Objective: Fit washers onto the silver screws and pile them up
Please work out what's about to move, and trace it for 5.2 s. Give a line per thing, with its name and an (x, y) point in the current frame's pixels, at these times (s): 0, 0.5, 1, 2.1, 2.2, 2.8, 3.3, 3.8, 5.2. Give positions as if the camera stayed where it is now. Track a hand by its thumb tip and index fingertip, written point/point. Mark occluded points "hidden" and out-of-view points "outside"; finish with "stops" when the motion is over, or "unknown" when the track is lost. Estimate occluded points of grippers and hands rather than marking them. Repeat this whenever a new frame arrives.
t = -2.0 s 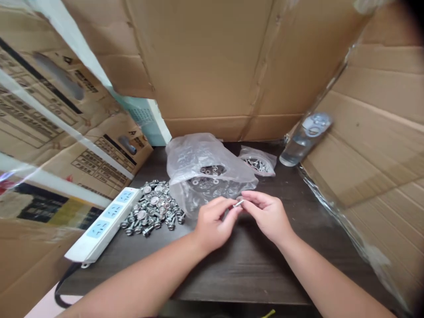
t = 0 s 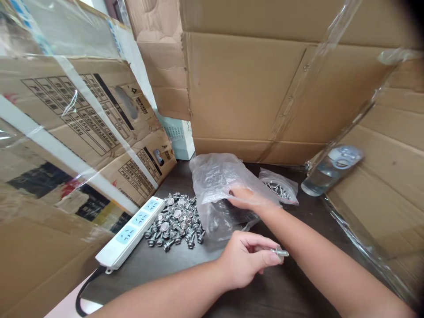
silver screw: (280, 253) (278, 248) (280, 246) (276, 238) (274, 236) (274, 235) (270, 235) (271, 236) (276, 240)
flat metal washer: (276, 252) (275, 247) (275, 246) (273, 238) (272, 236) (272, 236) (272, 236) (273, 236) (279, 240)
small silver hex nut: hidden hidden hidden hidden hidden (275, 231) (278, 236) (280, 236) (282, 240)
left hand: (285, 258)/(282, 249) (283, 253)/(280, 247) (282, 252)/(280, 246) (281, 241)/(276, 241) (279, 239)/(274, 239) (276, 238)/(274, 239) (273, 240)/(273, 238) (272, 239)/(273, 238) (278, 247)/(280, 237)

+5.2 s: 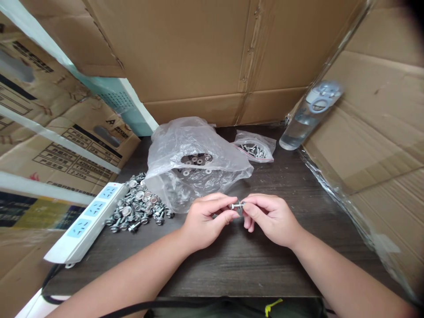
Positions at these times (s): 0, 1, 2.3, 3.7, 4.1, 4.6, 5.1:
silver screw: (237, 206) (228, 195) (232, 200) stops
flat metal washer: (239, 206) (230, 195) stops
small silver hex nut: (243, 205) (235, 194) (240, 200) stops
left hand: (237, 213)/(241, 202) (228, 201)/(229, 194) (231, 203)/(236, 197) (228, 200)/(232, 196) stops
right hand: (243, 205)/(242, 218) (299, 184)/(298, 163) (239, 205)/(232, 199) (243, 202)/(237, 194) (240, 201)/(236, 202) (240, 201)/(237, 194) (244, 193)/(243, 208)

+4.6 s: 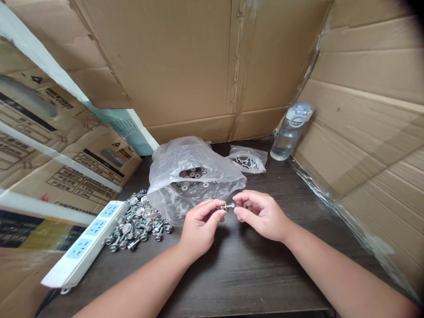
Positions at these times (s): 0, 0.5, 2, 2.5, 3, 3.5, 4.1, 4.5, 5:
right hand: (236, 210)/(233, 204) (239, 202)/(239, 217) (237, 206)/(241, 222) (235, 213)/(232, 212) (237, 214)/(232, 208) (238, 208)/(238, 219) (236, 213)/(234, 217) (237, 214)/(235, 208) (239, 207)/(242, 221)

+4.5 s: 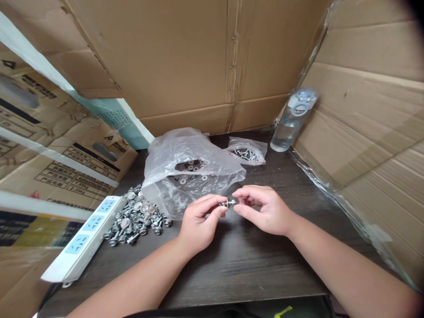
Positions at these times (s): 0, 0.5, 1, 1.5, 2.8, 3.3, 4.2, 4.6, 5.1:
right hand: (236, 208)/(233, 201) (238, 200)/(240, 214) (234, 212)/(232, 204) (239, 199)/(240, 213) (236, 202)/(242, 217) (236, 211)/(232, 205) (234, 209)/(232, 210) (237, 206)/(234, 205) (236, 206)/(237, 216)

